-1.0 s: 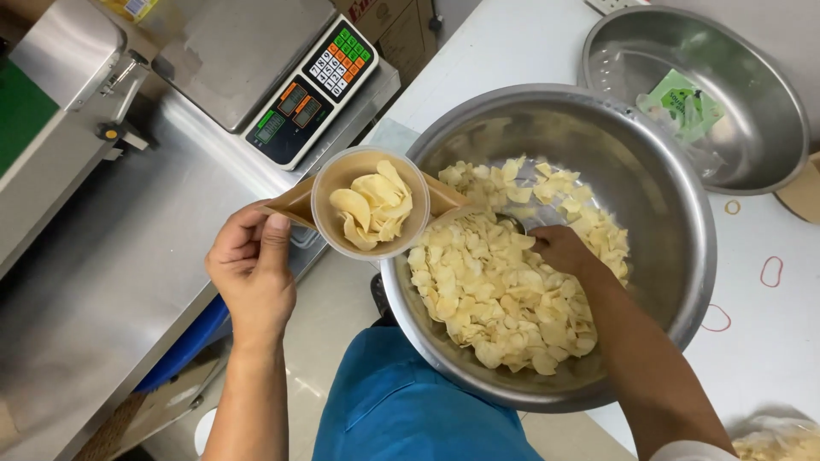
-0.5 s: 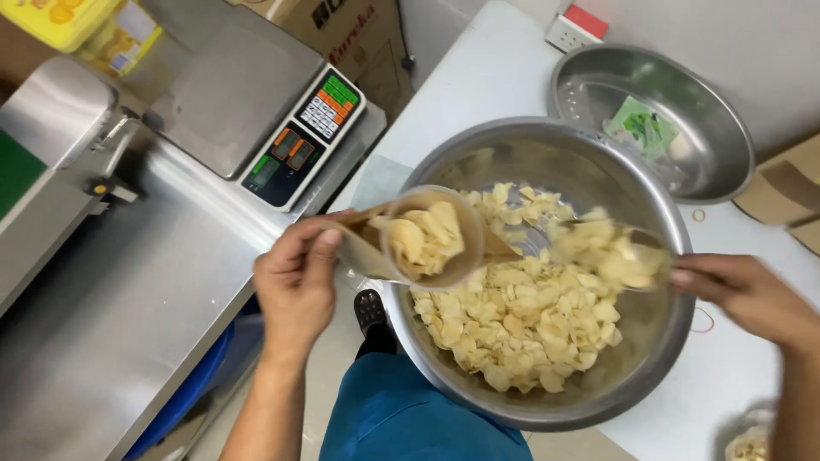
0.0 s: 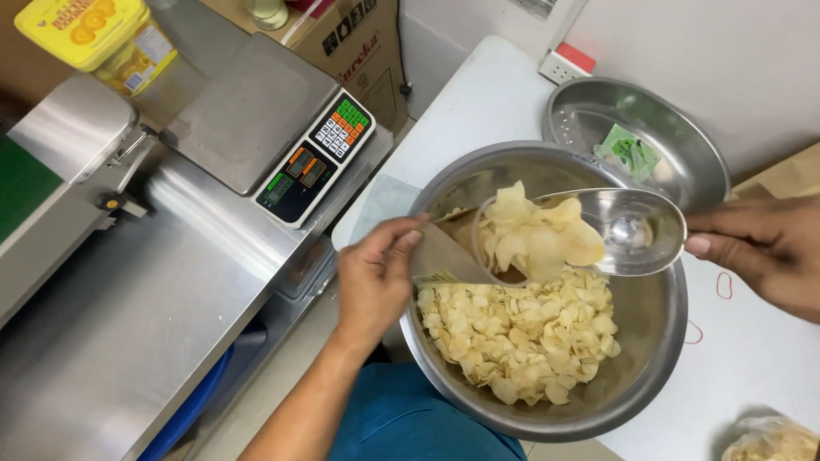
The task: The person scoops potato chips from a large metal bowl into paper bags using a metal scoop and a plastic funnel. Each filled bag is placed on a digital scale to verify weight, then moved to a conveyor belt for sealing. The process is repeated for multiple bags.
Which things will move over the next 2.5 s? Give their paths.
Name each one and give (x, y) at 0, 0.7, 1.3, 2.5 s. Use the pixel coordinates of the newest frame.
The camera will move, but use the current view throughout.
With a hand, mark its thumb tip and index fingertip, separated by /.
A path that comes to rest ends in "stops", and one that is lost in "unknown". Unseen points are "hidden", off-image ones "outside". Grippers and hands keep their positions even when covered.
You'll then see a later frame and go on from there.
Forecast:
brown paper bag: (459, 251) (467, 232) (444, 245) (467, 234)
clear plastic funnel: (518, 238) (523, 228) (500, 231) (514, 157)
metal scoop: (618, 232) (668, 210) (515, 151) (594, 129)
left hand: (418, 234)/(429, 222) (427, 219)/(437, 207) (406, 229)/(416, 222) (391, 227)/(399, 222)
right hand: (691, 241)/(668, 221) (680, 275)/(705, 253) (536, 214)/(528, 191) (537, 174)/(544, 181)

